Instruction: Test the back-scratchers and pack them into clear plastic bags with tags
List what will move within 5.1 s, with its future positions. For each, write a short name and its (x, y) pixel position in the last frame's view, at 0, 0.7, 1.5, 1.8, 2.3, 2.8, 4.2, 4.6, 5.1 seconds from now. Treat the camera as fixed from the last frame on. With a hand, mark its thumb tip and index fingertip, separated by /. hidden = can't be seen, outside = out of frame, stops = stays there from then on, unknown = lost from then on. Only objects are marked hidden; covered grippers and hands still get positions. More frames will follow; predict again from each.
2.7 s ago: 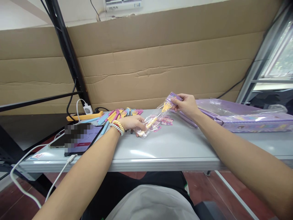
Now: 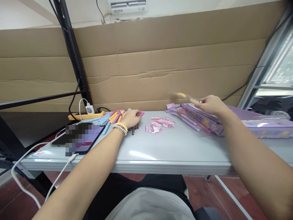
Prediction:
yellow back-scratcher in clear bag with purple tag: (177, 99) (184, 112) stops
left hand: (141, 117)/(142, 115) (142, 121)/(143, 121) (138, 122)/(137, 125) (138, 122)/(137, 123) (135, 120)/(134, 119) (132, 120)/(131, 120) (129, 119)/(126, 118) stops

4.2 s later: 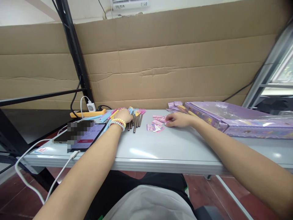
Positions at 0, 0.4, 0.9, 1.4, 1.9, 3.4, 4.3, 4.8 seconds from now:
left hand: (130, 117)/(127, 116) (131, 118)/(128, 117) (131, 118)/(128, 117) (135, 119)/(135, 119) (136, 120)/(135, 122) unknown

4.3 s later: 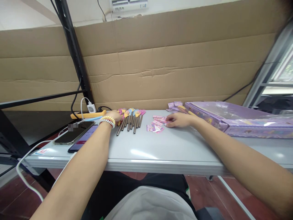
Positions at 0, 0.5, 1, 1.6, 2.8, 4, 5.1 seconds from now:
yellow telescopic back-scratcher: hidden hidden (115, 117) (137, 105) (145, 113) (145, 114) (149, 114)
left hand: (122, 121)/(120, 122) (119, 125)/(119, 122) (121, 118)/(119, 120) (131, 108)/(130, 113) (141, 115)/(138, 119) (141, 117)/(143, 115) (151, 115)/(151, 115)
right hand: (166, 126)/(166, 123) (166, 126)/(167, 124) (166, 126)/(166, 123) (166, 125)/(167, 123) (205, 109)/(209, 111) (214, 110)/(222, 110) (158, 113)/(156, 115)

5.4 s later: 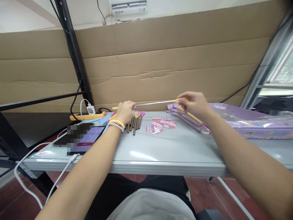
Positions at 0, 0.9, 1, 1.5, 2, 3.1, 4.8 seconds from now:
yellow telescopic back-scratcher: (149, 104) (178, 99) (180, 100) (173, 102) (158, 102) (149, 113) (163, 101)
left hand: (134, 107)/(135, 108) (123, 104)/(126, 105) (125, 104)/(127, 105) (120, 110)/(123, 108) (129, 110)/(127, 110) (149, 113)/(149, 113) (129, 107)/(129, 108)

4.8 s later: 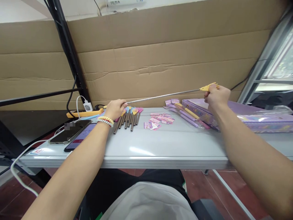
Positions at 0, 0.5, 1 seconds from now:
yellow telescopic back-scratcher: (160, 97) (149, 102) (146, 111)
left hand: (126, 104)/(126, 105) (133, 106)/(131, 108) (147, 112)/(145, 112)
right hand: (211, 86)/(207, 89) (179, 93)/(180, 100) (155, 112)/(162, 117)

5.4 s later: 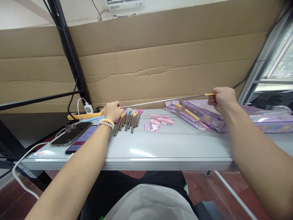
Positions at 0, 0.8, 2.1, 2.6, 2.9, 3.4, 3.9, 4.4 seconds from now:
yellow telescopic back-scratcher: (161, 101) (147, 109) (139, 111) (139, 111) (139, 110) (138, 110) (138, 109) (140, 109)
clear plastic bag: hidden hidden hidden hidden (217, 101) (216, 98) (172, 122) (167, 111)
left hand: (123, 109)/(121, 109) (138, 111)/(136, 112) (142, 112)/(141, 112) (142, 112)/(141, 111) (142, 112)/(141, 111) (142, 111)/(141, 112) (141, 109)/(139, 112) (142, 110)/(142, 111)

